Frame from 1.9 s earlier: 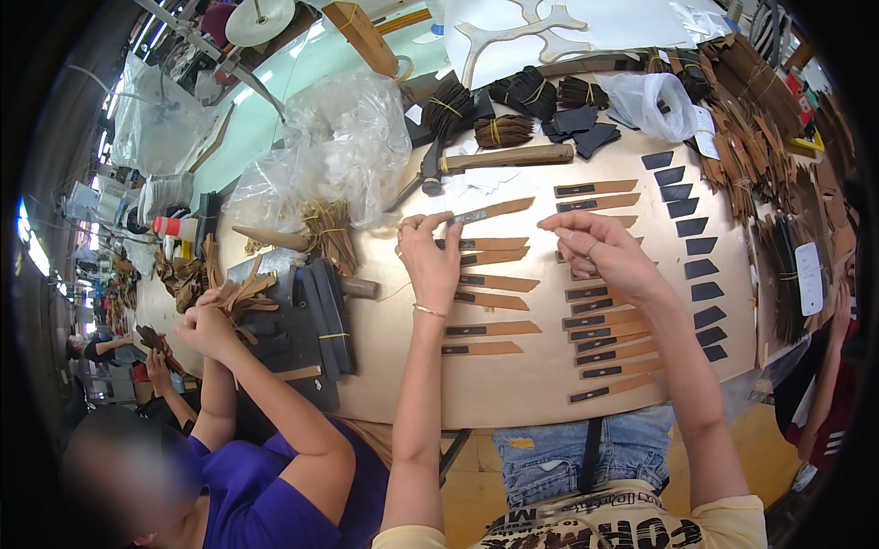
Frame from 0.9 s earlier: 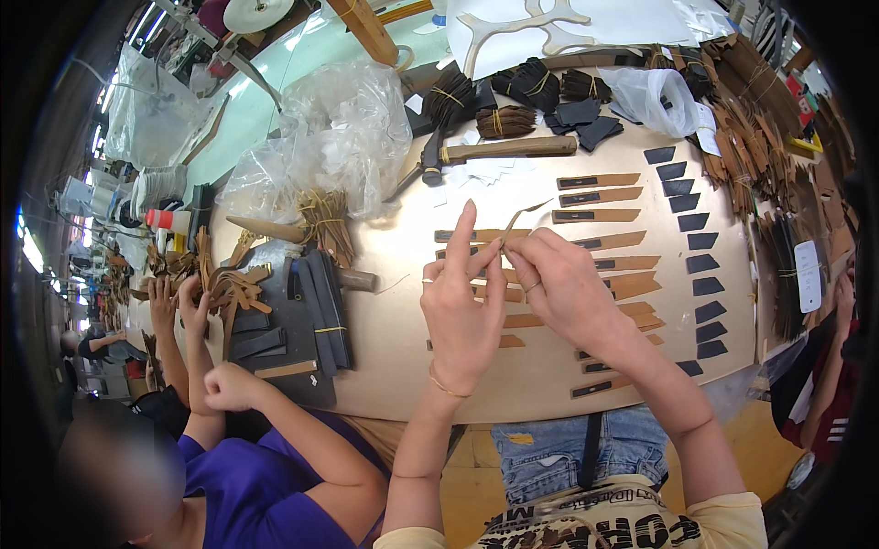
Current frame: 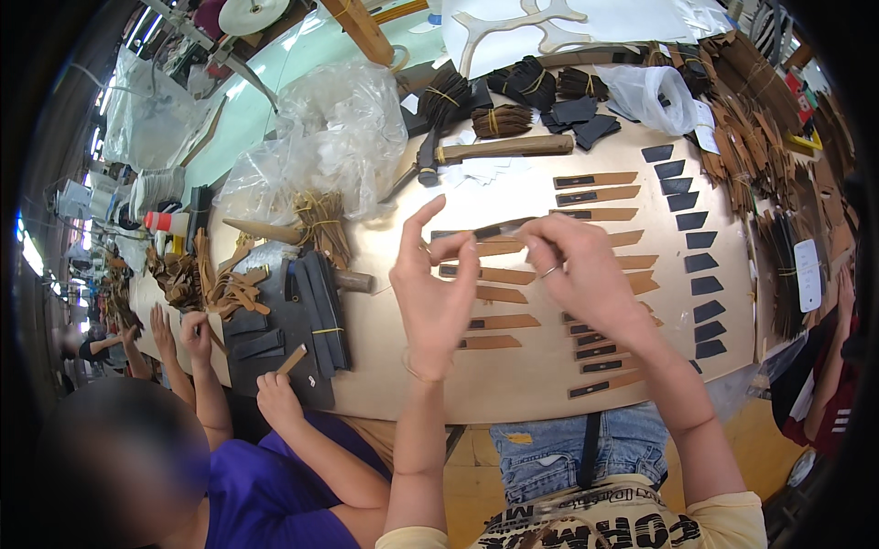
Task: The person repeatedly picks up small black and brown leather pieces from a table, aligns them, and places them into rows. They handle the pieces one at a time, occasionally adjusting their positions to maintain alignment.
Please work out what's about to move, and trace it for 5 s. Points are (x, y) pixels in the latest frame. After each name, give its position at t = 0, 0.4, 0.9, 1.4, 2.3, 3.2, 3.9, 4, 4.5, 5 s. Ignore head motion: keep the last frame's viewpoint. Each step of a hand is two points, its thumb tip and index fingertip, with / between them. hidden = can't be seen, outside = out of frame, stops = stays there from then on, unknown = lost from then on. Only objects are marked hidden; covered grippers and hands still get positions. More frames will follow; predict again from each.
brown leather strip with dark end: (505, 226) (484, 206) stops
brown leather strip with dark end: (608, 383) (608, 383) (608, 383) (608, 383) (608, 383) (614, 382) (674, 394) (690, 383) (710, 285) (703, 239)
left hand: (469, 243)/(442, 202) (434, 217)/(427, 201) (458, 265)/(454, 246) (588, 387)/(602, 368) (567, 404)/(564, 377) (565, 409)/(571, 397) (623, 399)/(628, 393) (648, 379)/(652, 374) (679, 296)/(678, 280) (673, 252)/(666, 250)
right hand: (533, 241)/(525, 232) (697, 261)/(683, 264) (786, 440)/(784, 426) (692, 361)/(692, 355) (706, 400)/(723, 381) (646, 401)/(660, 377) (665, 426)/(677, 340) (693, 415)/(686, 336) (715, 291)/(712, 278) (699, 254)/(702, 237)

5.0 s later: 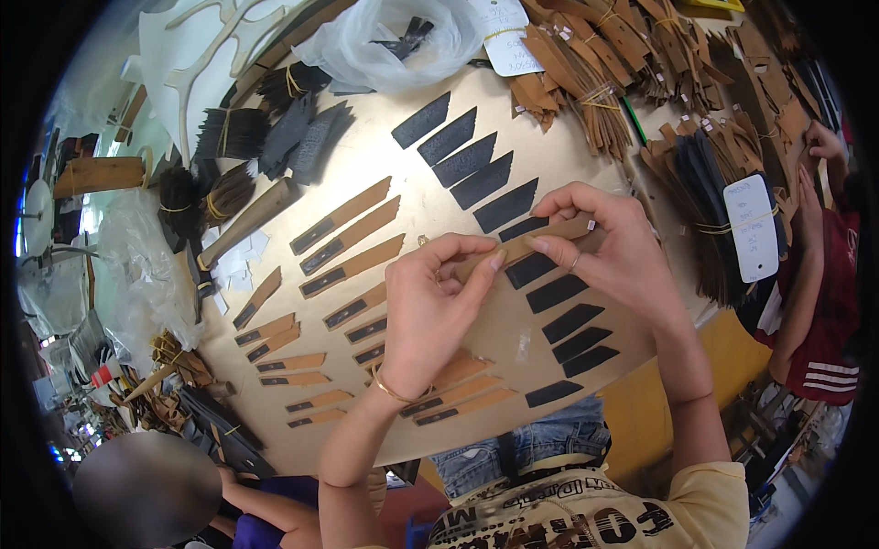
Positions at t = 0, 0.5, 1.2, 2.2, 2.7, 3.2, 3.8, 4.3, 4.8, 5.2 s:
brown leather strip with dark end: (525, 246) (517, 236) (527, 232) (529, 230) (531, 233) (515, 248) (545, 263) (539, 226) (545, 211) (549, 207)
black angled leather piece: (522, 228) (522, 228) (522, 228) (522, 228) (522, 228) (522, 247) (546, 264) (547, 235) (547, 212) (545, 210)
left hand: (495, 258)/(489, 250) (493, 256)/(482, 243) (493, 254)/(483, 250) (492, 252)/(485, 248) (490, 251)/(485, 246) (489, 245)/(485, 223) (502, 289)/(495, 267) (511, 231)/(507, 214) (527, 224)/(516, 212) (278, 242)/(262, 237)
right hand: (539, 248)/(543, 216) (535, 239)/(547, 216) (537, 238)/(551, 200) (569, 219)/(587, 174) (553, 262)/(547, 225) (552, 258)/(527, 214) (566, 269)/(564, 243) (524, 237)/(526, 214) (553, 193)/(550, 180) (556, 190)/(552, 180)

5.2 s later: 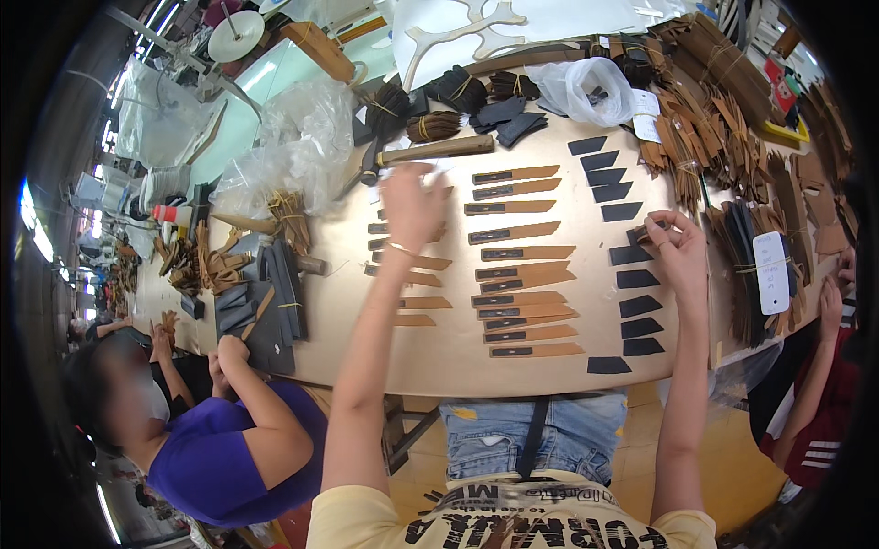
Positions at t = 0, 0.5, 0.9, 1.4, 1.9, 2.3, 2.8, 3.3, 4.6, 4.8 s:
brown leather strip with dark end: (641, 233) (646, 234) (655, 234) (661, 229) (658, 231) (636, 239) (630, 275) (382, 370) (412, 375) (412, 375)
black angled leather piece: (637, 236) (637, 236) (632, 236) (635, 234) (632, 236) (630, 238) (636, 258) hidden hidden hidden
small white paper slip: (434, 174) (418, 173) (590, 234) (630, 240) (631, 243) (632, 247) (500, 320) (367, 380) (408, 381) (408, 381)
brown leather strip with dark end: (536, 350) (536, 350) (536, 350) (536, 350) (536, 350) (536, 350) (536, 350) (536, 350) (563, 341) (620, 315)
left hand: (450, 177)/(438, 169) (404, 180)/(405, 175) (552, 221)/(575, 210) (603, 235)/(615, 219) (598, 229)/(610, 216) (570, 246)/(588, 224) (612, 300)/(600, 237) (378, 367)/(372, 355) (549, 351)/(551, 340) (598, 320)/(599, 322)
right hand: (648, 224)/(647, 219) (647, 225)/(645, 218) (645, 223)/(643, 217) (642, 224)/(641, 217) (634, 272)/(632, 217) (657, 225)/(666, 207) (667, 266)/(672, 259) (533, 348)/(539, 322) (673, 336)/(678, 314) (622, 330)/(624, 280)

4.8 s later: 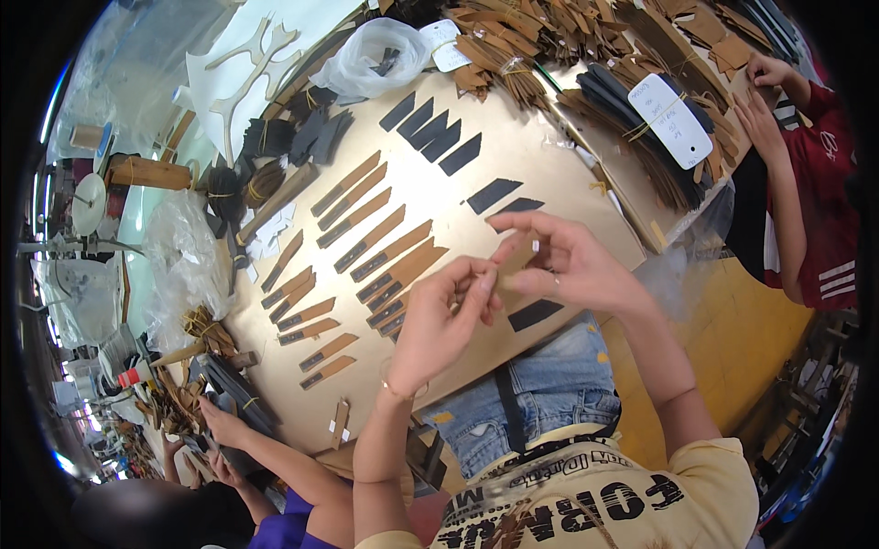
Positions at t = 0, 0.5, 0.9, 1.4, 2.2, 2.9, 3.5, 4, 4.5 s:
brown leather strip with dark end: (505, 266) (480, 204) (464, 171) (462, 174) (462, 170) (468, 169) (466, 169) (480, 163) (473, 150)
left hand: (488, 282)/(496, 280) (454, 218)/(452, 207) (435, 186)/(430, 185) (436, 190)/(433, 191) (433, 190)/(443, 177) (440, 207)/(449, 177) (441, 202)/(447, 182) (448, 198)/(459, 187) (438, 157)/(440, 140)
right hand: (513, 282)/(494, 227) (499, 188)/(494, 158) (482, 159)/(480, 128) (479, 159)/(479, 127) (479, 158)/(482, 123) (495, 149)/(497, 115) (499, 165)/(490, 146) (493, 201)/(482, 167) (477, 182)/(476, 165)

